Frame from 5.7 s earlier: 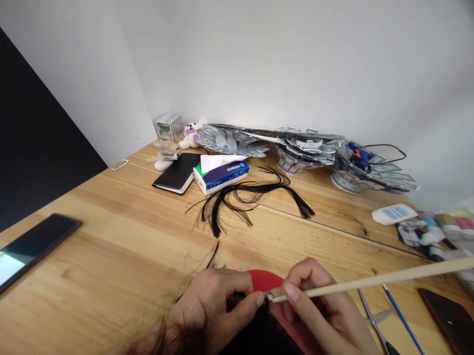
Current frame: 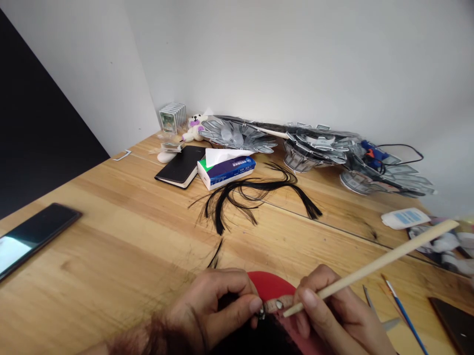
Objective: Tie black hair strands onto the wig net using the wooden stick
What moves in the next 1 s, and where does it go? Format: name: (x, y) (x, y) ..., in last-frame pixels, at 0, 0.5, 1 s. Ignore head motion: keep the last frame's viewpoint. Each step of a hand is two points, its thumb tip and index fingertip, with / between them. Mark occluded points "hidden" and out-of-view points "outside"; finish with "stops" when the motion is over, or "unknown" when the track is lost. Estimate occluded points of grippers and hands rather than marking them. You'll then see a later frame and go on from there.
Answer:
thin black hair strand: (261, 313) (219, 248) hidden
left hand: (267, 298)/(249, 329) (223, 229)/(218, 255) unknown

